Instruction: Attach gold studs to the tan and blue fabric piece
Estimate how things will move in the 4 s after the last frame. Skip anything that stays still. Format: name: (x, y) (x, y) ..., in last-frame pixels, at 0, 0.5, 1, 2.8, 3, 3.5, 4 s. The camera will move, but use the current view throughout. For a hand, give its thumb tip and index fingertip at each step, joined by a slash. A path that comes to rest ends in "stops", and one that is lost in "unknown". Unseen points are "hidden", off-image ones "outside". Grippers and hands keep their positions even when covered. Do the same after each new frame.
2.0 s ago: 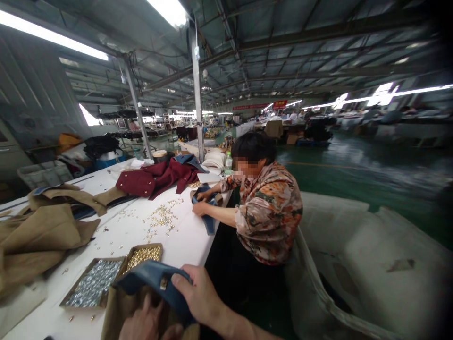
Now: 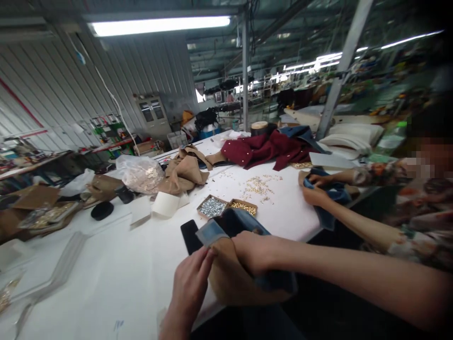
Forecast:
tan and blue fabric piece: (237, 264) (234, 260) (231, 256) (235, 262) (231, 261) (215, 253) (216, 252)
left hand: (202, 263)/(214, 252) (211, 261)/(180, 241) (232, 260)/(207, 239) (231, 294)/(216, 267) (234, 298)/(226, 258) (227, 269)/(218, 260) (227, 284)/(225, 260)

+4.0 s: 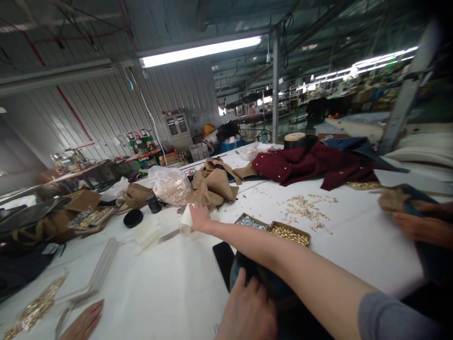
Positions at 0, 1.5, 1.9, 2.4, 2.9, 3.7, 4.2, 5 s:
tan and blue fabric piece: (265, 293) (297, 308) outside (289, 315) (273, 289) (272, 293) (278, 300) (279, 298)
white stiffener sheet: (187, 218) (207, 194) (276, 287) (267, 286) (272, 320) (259, 318) (259, 320) (252, 314)
left hand: outside/(280, 308) outside/(296, 319) (270, 331)/(284, 322) (250, 333)/outside outside outside outside (259, 334)/outside
right hand: (191, 233)/(191, 207) (204, 205)/(208, 181) (286, 292)/(269, 245) (323, 325)/(284, 279) (307, 322)/(276, 301) outside/(264, 295) (282, 337)/(263, 300) outside/(253, 309)

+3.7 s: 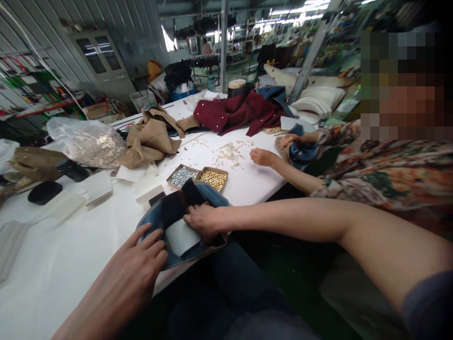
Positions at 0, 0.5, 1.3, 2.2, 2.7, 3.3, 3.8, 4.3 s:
tan and blue fabric piece: (184, 219) (187, 223) (187, 221) (180, 224) (172, 221) (180, 232) (179, 233) (180, 240)
white stiffener sheet: (183, 236) (181, 237) (176, 236) (175, 236) (186, 220) (182, 232) (188, 238) hidden
left hand: (160, 258)/(165, 267) (159, 261)/(169, 266) (162, 250)/(166, 268) (153, 246)/(163, 261) (192, 234)/(182, 248) (206, 256)/(198, 250) (202, 259)/(199, 241) (203, 265)/(200, 239)
right hand: (204, 242)/(189, 221) (196, 241)/(187, 224) (178, 258)/(178, 233) (177, 259)/(179, 234) (192, 245)/(187, 237) (205, 236)/(200, 238) (201, 236)/(195, 233) (193, 243)/(193, 241)

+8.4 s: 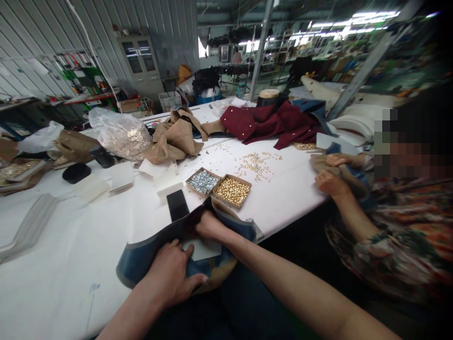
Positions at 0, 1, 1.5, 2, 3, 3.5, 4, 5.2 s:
tan and blue fabric piece: (188, 247) (201, 256) (214, 233) (215, 222) (218, 230) (218, 232) (217, 234) (205, 254)
left hand: (206, 274)/(194, 252) (187, 224)/(186, 205) (175, 210)/(181, 211) (180, 220)/(183, 216) (177, 211)/(182, 218) unknown

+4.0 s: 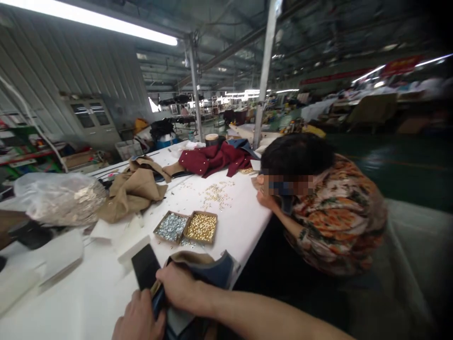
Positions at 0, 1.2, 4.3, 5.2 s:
tan and blue fabric piece: (195, 288) (185, 325) (210, 310) (223, 333)
left hand: (152, 309)/(150, 310) (153, 311)/(158, 301) (176, 326)/(177, 315) (179, 330)/(188, 317)
right hand: (166, 290)/(163, 290) (160, 294)/(155, 296) unknown

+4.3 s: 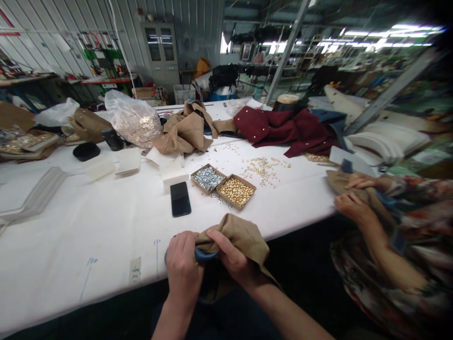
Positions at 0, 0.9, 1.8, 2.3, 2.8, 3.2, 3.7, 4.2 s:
tan and blue fabric piece: (226, 253) (242, 279) (245, 297) (246, 296) (250, 297) (251, 299) (240, 287) (241, 285)
gold stud: hidden hidden hidden hidden hidden hidden (246, 219) (246, 207)
left hand: (196, 245)/(200, 240) (200, 250)/(211, 248) (202, 265)/(210, 252) (206, 267)/(215, 251) (213, 269)/(218, 253) (212, 267)/(219, 249) (214, 255)/(217, 249) (212, 257)/(215, 249)

